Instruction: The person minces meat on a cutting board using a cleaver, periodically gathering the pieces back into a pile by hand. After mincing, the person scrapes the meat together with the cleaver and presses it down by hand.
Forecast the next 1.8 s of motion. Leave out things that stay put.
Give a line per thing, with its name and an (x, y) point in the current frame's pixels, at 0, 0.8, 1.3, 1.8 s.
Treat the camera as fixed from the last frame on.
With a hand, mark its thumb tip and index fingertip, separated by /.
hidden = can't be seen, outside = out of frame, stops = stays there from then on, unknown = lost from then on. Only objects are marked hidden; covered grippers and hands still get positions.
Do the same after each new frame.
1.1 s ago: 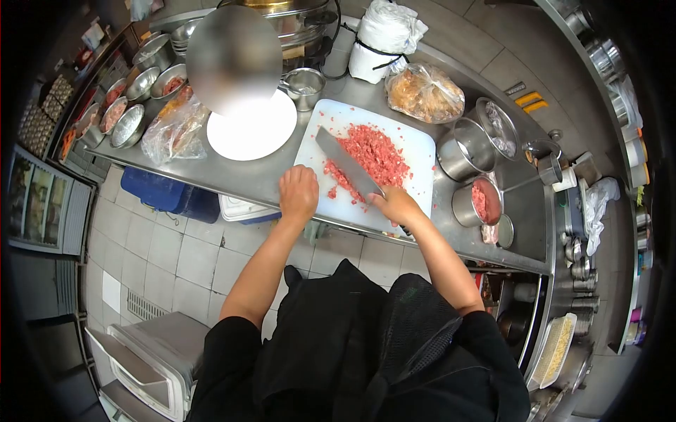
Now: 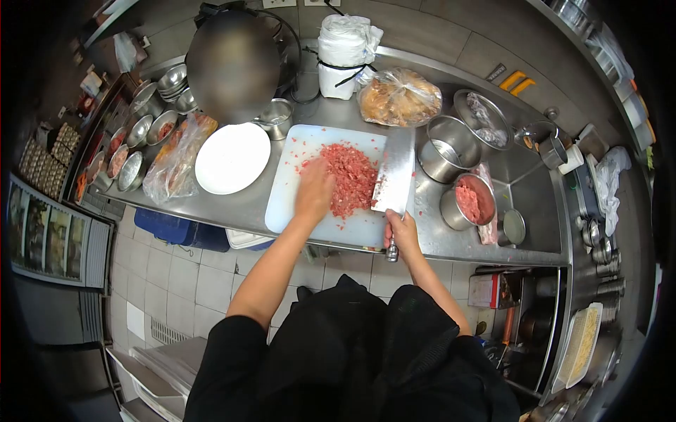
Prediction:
steel cleaver: (395, 177) (335, 178) (330, 166) (332, 178)
pile of minced meat: (349, 176) (313, 179) stops
left hand: (332, 178)/(325, 159) (296, 202)/(289, 190) (294, 203)/(290, 194) (292, 203)/(290, 198)
right hand: (389, 209)/(387, 218) (352, 199)/(364, 208) (345, 199)/(357, 204) (350, 200)/(364, 208)

